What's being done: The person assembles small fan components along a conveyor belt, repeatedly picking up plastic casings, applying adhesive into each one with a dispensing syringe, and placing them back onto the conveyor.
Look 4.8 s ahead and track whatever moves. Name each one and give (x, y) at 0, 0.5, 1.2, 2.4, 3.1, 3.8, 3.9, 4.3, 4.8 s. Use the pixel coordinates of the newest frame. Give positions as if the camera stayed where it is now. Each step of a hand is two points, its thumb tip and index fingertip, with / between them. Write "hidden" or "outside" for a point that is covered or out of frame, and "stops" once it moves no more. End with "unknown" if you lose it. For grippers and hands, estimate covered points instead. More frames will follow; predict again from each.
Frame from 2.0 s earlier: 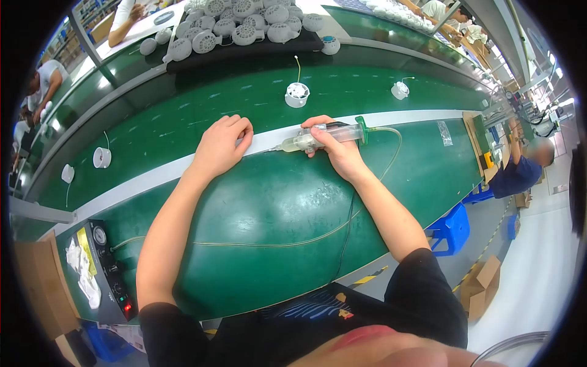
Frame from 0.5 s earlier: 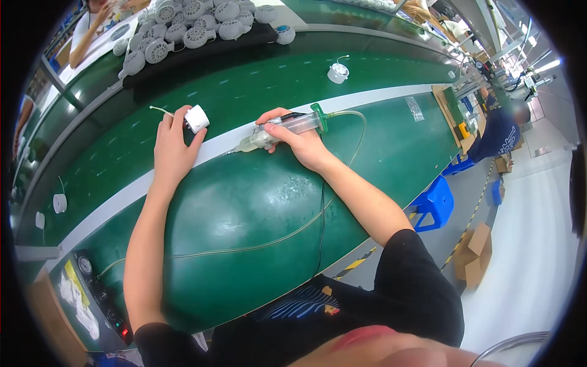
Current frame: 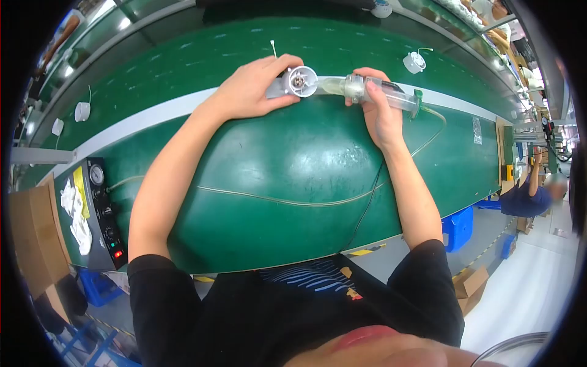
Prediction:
white round fan casing with wire: (302, 82) (296, 80) (281, 55) (124, 81) stops
white round fan casing with wire: (415, 62) (415, 62) (415, 62) (415, 62) (415, 62) (415, 62) (415, 62) (305, 39) (274, 53)
left hand: (291, 96)/(299, 66) (286, 97)/(292, 65) (284, 75)/(286, 46) (282, 75)/(286, 70) (281, 77)/(284, 73) (284, 82)/(299, 63) (285, 81)/(300, 63) (285, 79)/(297, 59) (270, 61)/(269, 41)

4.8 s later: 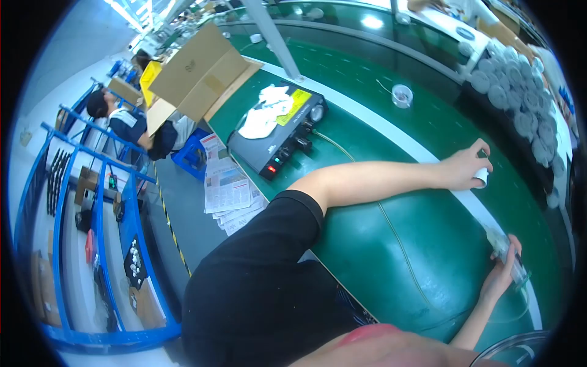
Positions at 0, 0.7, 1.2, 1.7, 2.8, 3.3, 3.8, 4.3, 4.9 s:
white round fan casing with wire: (480, 177) (524, 245) (519, 248) (518, 245) (447, 132) stops
left hand: (478, 183)/(487, 170) (474, 223)/(494, 210) (474, 226)/(493, 212) (475, 227)/(495, 212) (470, 223)/(479, 222) (474, 214)/(480, 210) (475, 214)/(480, 210) stops

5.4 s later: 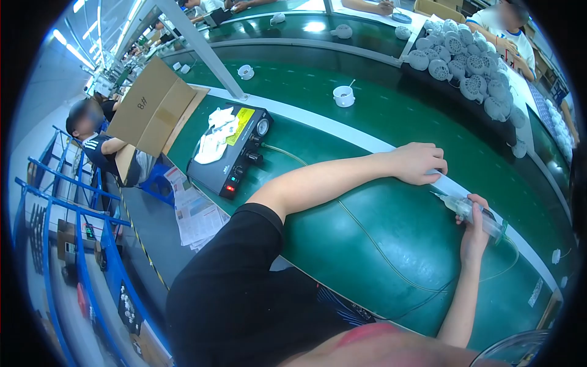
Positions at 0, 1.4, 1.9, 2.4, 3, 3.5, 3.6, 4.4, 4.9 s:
left hand: (435, 179)/(439, 175) (436, 177)/(440, 173) (435, 177)/(440, 172) (436, 176)/(440, 172) (463, 144)/(459, 142) (415, 220)/(394, 202) (389, 257)/(368, 237) (449, 249)/(439, 239) (448, 260)/(440, 252)

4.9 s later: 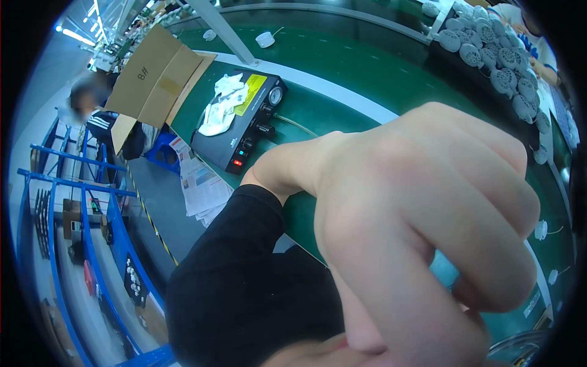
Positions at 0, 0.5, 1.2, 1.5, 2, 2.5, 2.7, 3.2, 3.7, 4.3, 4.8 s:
clear adhesive dispensing syringe: hidden (512, 236) (501, 226) (497, 222) stops
left hand: (480, 309)/(475, 300) (451, 346)/(451, 339) (481, 305)/(479, 301) (449, 325)/(448, 322) (495, 206)/(518, 177) (487, 128)/(497, 135) (445, 111)/(452, 110) (443, 121)/(450, 119) (443, 119)/(449, 116) unknown

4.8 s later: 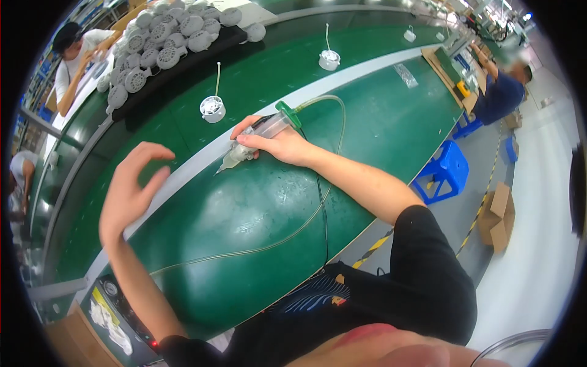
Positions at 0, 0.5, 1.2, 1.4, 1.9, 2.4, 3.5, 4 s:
white round fan casing with wire: (213, 108) (213, 108) (213, 108) (213, 108) (159, 151) (197, 161) (188, 172) (174, 162)
left hand: (163, 169)/(164, 160) outside/(202, 362) (206, 362)/(212, 358) outside (165, 153)/(172, 138) (209, 165)/(203, 139) (213, 167)/(206, 141) (196, 155)/(184, 133)
right hand: (238, 135)/(234, 137) (239, 136)/(235, 138) (240, 137)/(234, 137) (240, 139)/(234, 138) (243, 129)/(235, 132) (257, 116)/(241, 116) (244, 134)/(238, 124) (251, 124)/(241, 119)

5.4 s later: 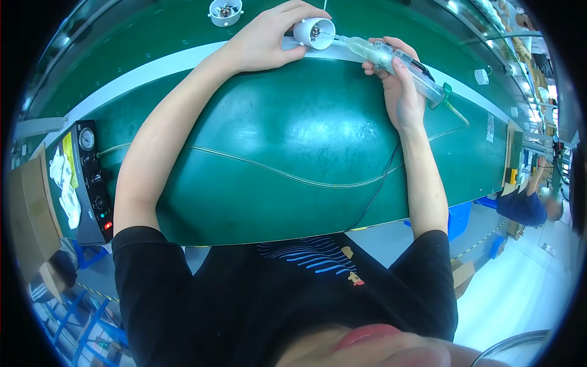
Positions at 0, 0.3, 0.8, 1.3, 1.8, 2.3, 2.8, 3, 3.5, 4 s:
clear adhesive dispensing syringe: (397, 63) (396, 63) (395, 64) (397, 66) (399, 67) (389, 73) stops
white round fan casing with wire: (316, 33) (316, 34) (318, 35) (317, 35) (301, 12) outside stops
left hand: (303, 46)/(326, 14) (302, 48)/(326, 18) (302, 49)/(324, 18) (302, 49)/(324, 19) (295, 27)/outside (301, 42)/(311, 36) stops

